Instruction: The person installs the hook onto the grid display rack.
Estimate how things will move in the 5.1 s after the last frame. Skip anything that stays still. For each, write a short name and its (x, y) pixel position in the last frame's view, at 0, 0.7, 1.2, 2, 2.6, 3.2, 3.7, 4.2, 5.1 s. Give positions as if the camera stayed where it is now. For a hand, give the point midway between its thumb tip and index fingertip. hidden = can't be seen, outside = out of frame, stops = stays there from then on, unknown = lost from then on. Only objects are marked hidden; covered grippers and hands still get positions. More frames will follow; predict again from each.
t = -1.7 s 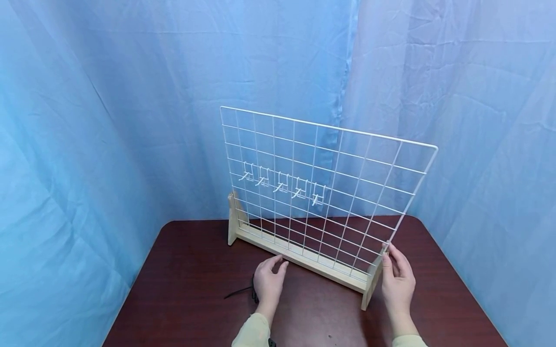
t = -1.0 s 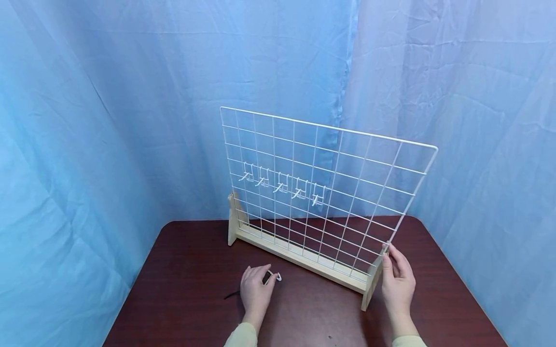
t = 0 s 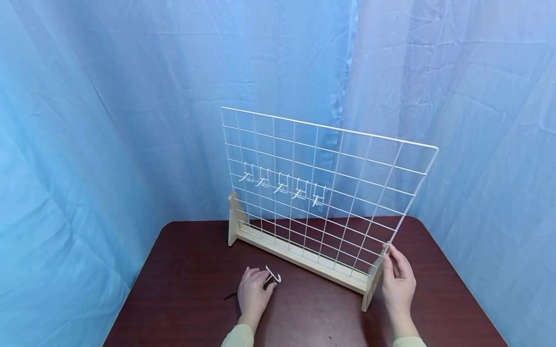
white wire hook: (273, 276) (282, 276) (293, 276) (296, 274) stops
left hand: (277, 276) (286, 277) (297, 280) (298, 274) (295, 276) (296, 277) (295, 279) (293, 281) (296, 277)

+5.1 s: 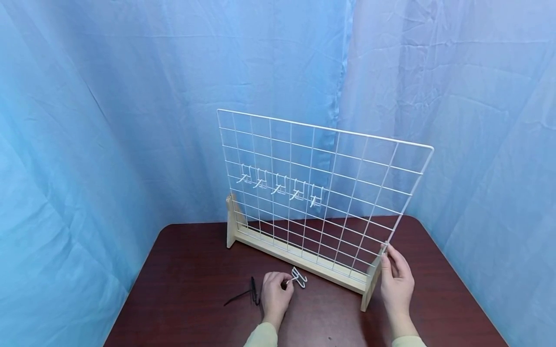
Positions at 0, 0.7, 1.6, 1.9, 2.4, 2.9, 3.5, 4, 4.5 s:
white wire hook: (298, 278) (296, 277) (306, 253) (312, 245) (319, 232) (328, 221) (336, 210) (337, 205) (338, 204)
left hand: (295, 278) (296, 272) (305, 251) (309, 243) (316, 231) (323, 221) (332, 211) (335, 206) (337, 206)

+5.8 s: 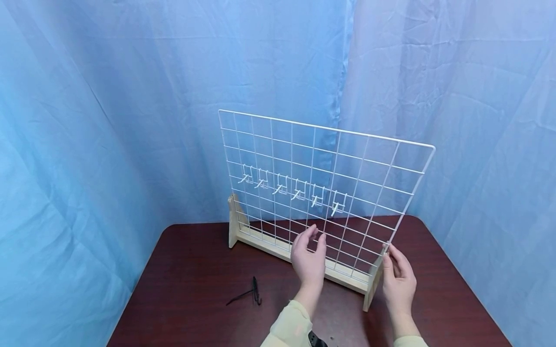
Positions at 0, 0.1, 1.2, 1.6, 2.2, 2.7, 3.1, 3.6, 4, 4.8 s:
left hand: (324, 229) (323, 231) (297, 262) (275, 271) (251, 284) (245, 289) (246, 291) (248, 295) (239, 294) (238, 289)

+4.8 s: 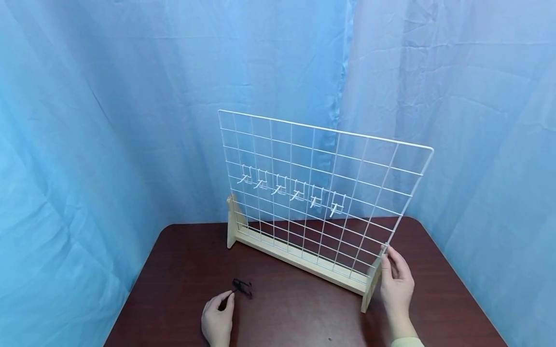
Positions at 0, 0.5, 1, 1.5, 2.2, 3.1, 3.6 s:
black wire hook: (241, 288) (244, 275) (253, 259) (266, 245) (275, 224) (281, 215) (281, 216)
left hand: (237, 290) (240, 277) (250, 261) (262, 246) (271, 226) (277, 218) unknown

